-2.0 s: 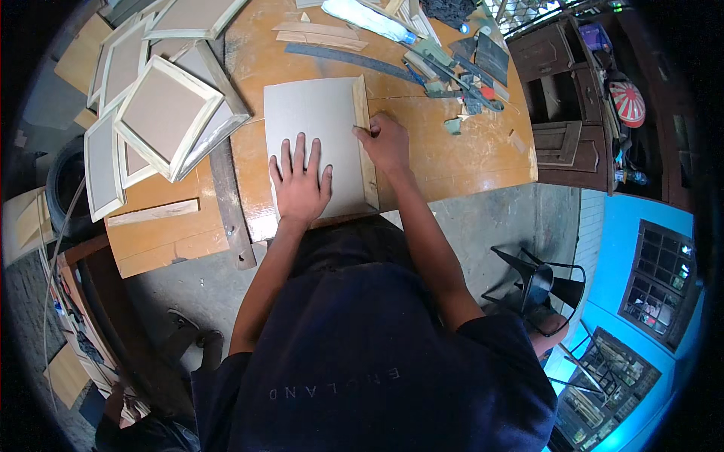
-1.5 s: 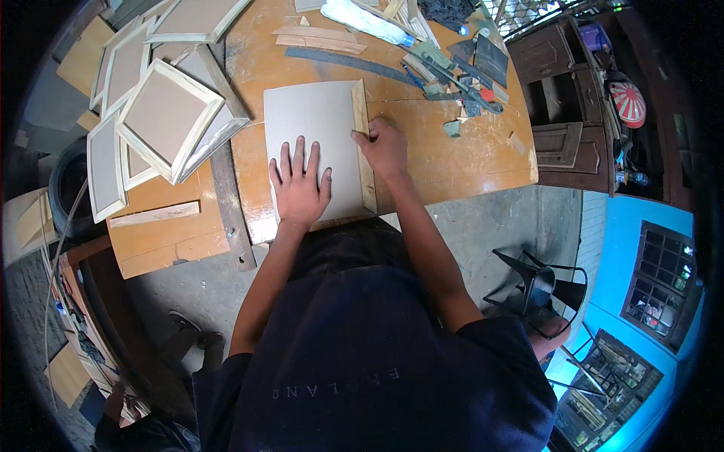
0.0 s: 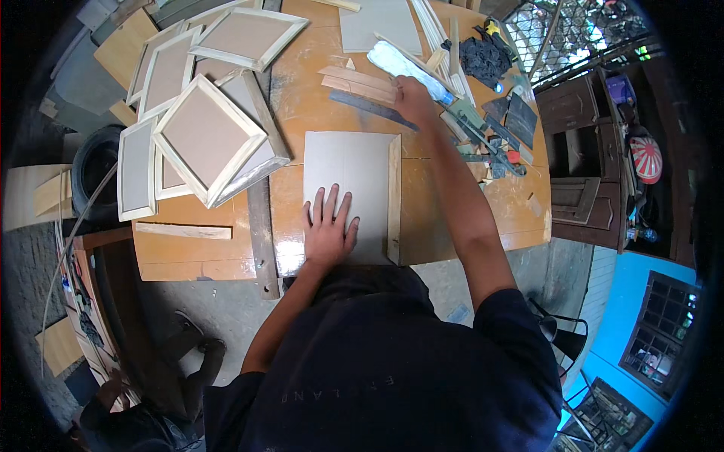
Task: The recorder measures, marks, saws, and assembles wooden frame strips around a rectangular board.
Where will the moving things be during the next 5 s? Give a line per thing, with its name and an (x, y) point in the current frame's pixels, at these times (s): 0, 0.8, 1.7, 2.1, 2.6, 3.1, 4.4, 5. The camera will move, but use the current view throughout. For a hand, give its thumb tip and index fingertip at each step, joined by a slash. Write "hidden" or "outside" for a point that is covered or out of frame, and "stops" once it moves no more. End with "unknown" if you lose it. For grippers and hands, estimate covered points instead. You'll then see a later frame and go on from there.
short mitred wooden strip: (359, 77) (359, 80) (369, 204) (346, 255) stops
right hand: (396, 90)/(393, 81) (389, 94)/(387, 84) (414, 194)/(411, 186) (376, 267)/(379, 248) (376, 268)/(380, 249) (388, 265)/(397, 236) (392, 263)/(391, 238) (392, 261)/(390, 237)

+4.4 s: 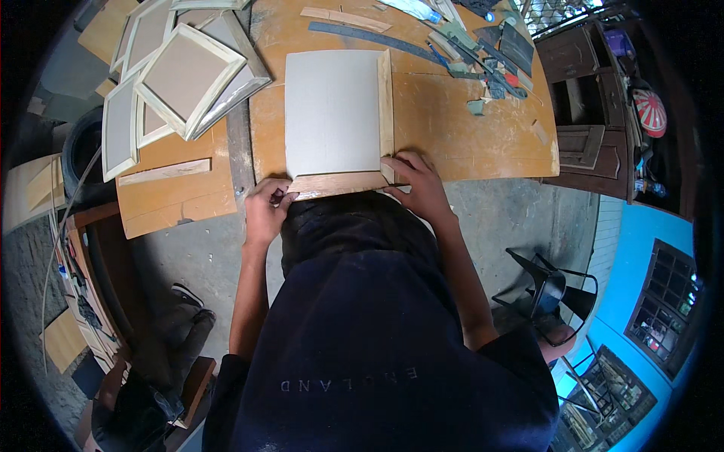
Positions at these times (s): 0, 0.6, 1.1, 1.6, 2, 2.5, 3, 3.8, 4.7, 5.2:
grey rectangular board: (334, 116) (334, 116) (334, 116) (334, 116) (334, 116) (334, 116) (334, 116) (334, 116) (319, 88) (297, 76)
long mitred wooden strip: (386, 114) (386, 114) (386, 114) (386, 114) (386, 114) (386, 114) (386, 114) (386, 114) (369, 87) (341, 69)
short mitred wooden strip: (337, 181) (337, 182) (337, 182) (337, 183) (338, 182) (338, 182) (338, 183) (338, 180) (315, 159) (325, 156)
left hand: (293, 195)/(287, 187) (291, 195)/(285, 189) (290, 196)/(285, 189) (289, 196)/(285, 187) (290, 195)/(287, 186) (290, 196)/(287, 187) (291, 196)/(287, 186) (292, 194)/(286, 184) (281, 180)/(277, 158) (286, 172)/(287, 148)
right hand: (388, 189)/(386, 160) (389, 188)/(384, 159) (387, 190)/(384, 160) (388, 189)/(383, 159) (387, 190)/(383, 160) (389, 189)/(385, 160) (391, 189)/(385, 159) (390, 187)/(384, 157) (369, 155)/(366, 126) (350, 129)/(343, 100)

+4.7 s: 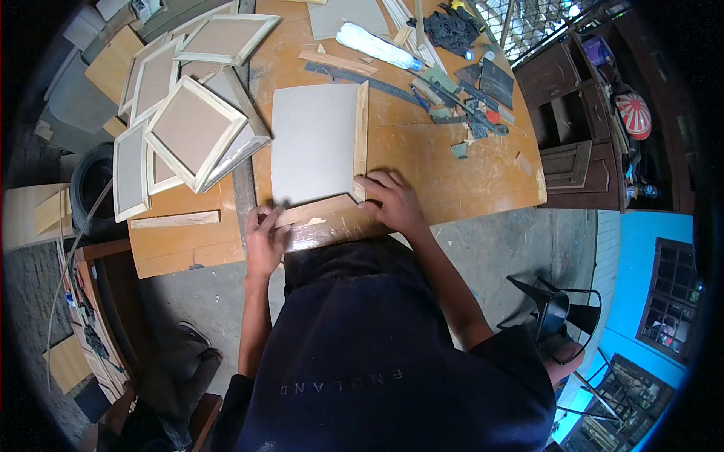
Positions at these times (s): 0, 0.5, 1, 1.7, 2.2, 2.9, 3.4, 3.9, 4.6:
grey rectangular board: (316, 142) (297, 123) (310, 198) stops
long mitred wooden strip: (361, 140) (335, 122) (332, 125) (332, 125) (332, 125) (332, 125) hidden hidden hidden
short mitred wooden strip: (316, 210) (324, 208) (338, 215) (330, 212) (337, 211) (338, 207) stops
thin hand saw with dark handle: (462, 106) (462, 106) (462, 106) (449, 127) (395, 188) (379, 209) (383, 219) stops
left hand: (285, 231)/(280, 210) (289, 224)/(289, 201) (307, 221)/(314, 197) (358, 229)/(360, 203) (370, 228)/(367, 210) (374, 217)/(362, 201) stops
right hand: (364, 205)/(359, 179) (346, 181)/(338, 154) (479, 126)/(482, 116) (467, 165)/(467, 166) (409, 233)/(414, 227) (394, 253)/(396, 244) stops

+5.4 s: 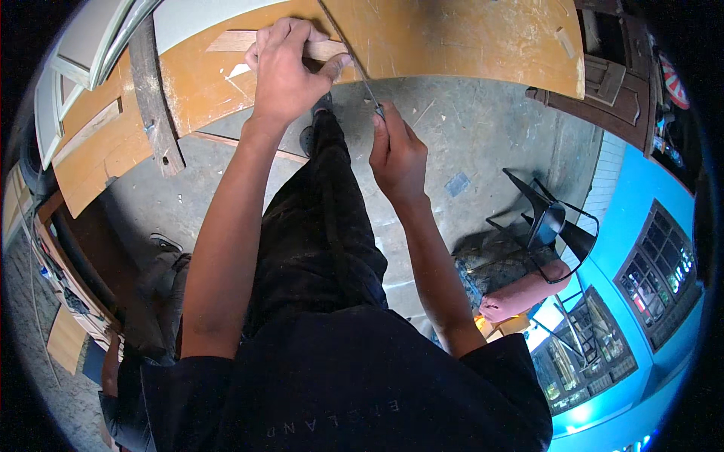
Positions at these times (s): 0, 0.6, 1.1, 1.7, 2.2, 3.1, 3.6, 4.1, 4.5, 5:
thin hand saw with dark handle: (353, 59) (366, 72) (360, 66) (359, 70) (357, 68) (356, 67) (354, 59) (353, 59) (357, 71) (358, 67)
right hand: (377, 119)/(382, 103) (389, 143)/(394, 127) (381, 122)/(385, 106) (376, 127)/(382, 114) (375, 119)/(381, 104) (369, 120)/(375, 106) (366, 108)/(374, 97) (369, 119)/(373, 124) (372, 129)/(374, 130) (367, 112)/(373, 118)

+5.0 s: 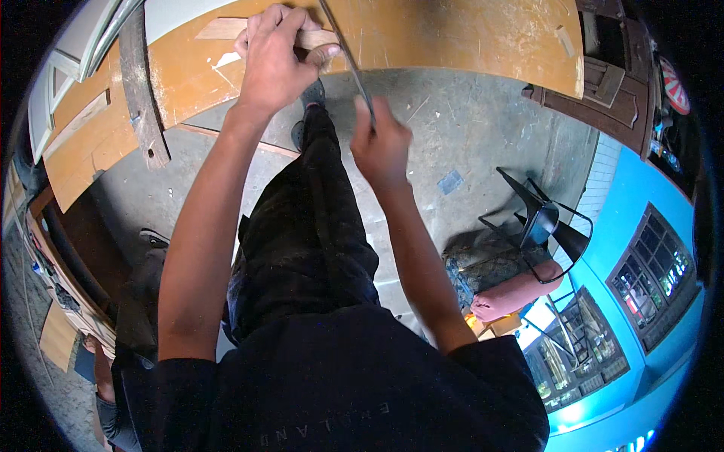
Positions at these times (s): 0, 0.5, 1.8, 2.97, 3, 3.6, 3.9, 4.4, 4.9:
short mitred wooden strip: (268, 33) (267, 34) (257, 66) (270, 54) stops
thin hand saw with dark handle: (350, 60) (350, 64) (351, 62) (337, 70) (336, 70) (341, 73) (342, 71) (340, 86) (342, 83)
left hand: (332, 49)/(307, 28) (318, 49)/(299, 31) (279, 73)/(284, 41) (308, 1)/outside (307, 1)/outside (312, 4)/(296, 20) (314, 5)/(299, 20) (305, 5)/(292, 19) (310, 8)/(295, 19)
right hand: (357, 106)/(363, 112) (360, 103)/(364, 105) (366, 119)/(366, 118) (341, 129)/(345, 126) (341, 130)/(346, 127) (341, 132)/(347, 133) (343, 125)/(351, 128) (348, 149)/(355, 152) (345, 134)/(353, 140)

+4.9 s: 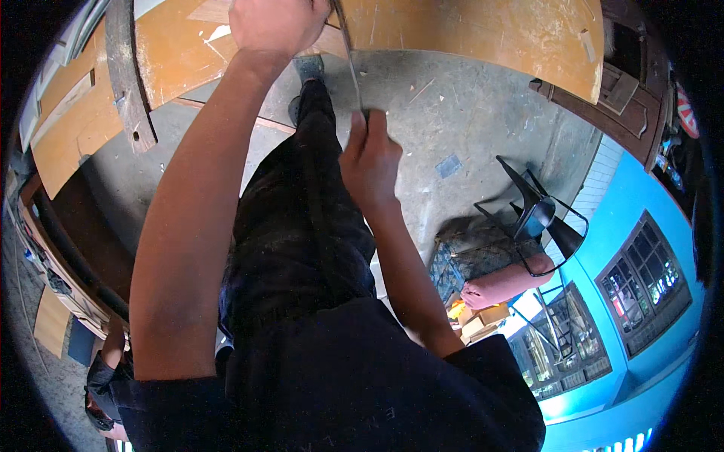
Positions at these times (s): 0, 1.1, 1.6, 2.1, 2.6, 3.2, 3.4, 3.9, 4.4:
short mitred wooden strip: (268, 24) (273, 24) (272, 25) (280, 26) (164, 98) (166, 89) (170, 88) (174, 90) (163, 95)
thin hand saw with dark handle: (351, 62) (355, 59) (354, 52) (457, 36) outside (369, 15) (312, 43) (246, 55) (226, 62)
left hand: outside outside outside (332, 44)/(332, 8) (196, 101)/(208, 68) (212, 77)/(210, 45) (197, 38)/(188, 36) (201, 50)/(193, 35) (185, 53)/(177, 51)
right hand: (350, 117)/(358, 123) (352, 109)/(362, 118) (354, 99)/(362, 104) (443, 119)/(436, 121) (415, 91)/(412, 94) (385, 108)/(385, 109) (336, 128)/(342, 125) (276, 114)/(283, 117) (252, 99)/(267, 104)

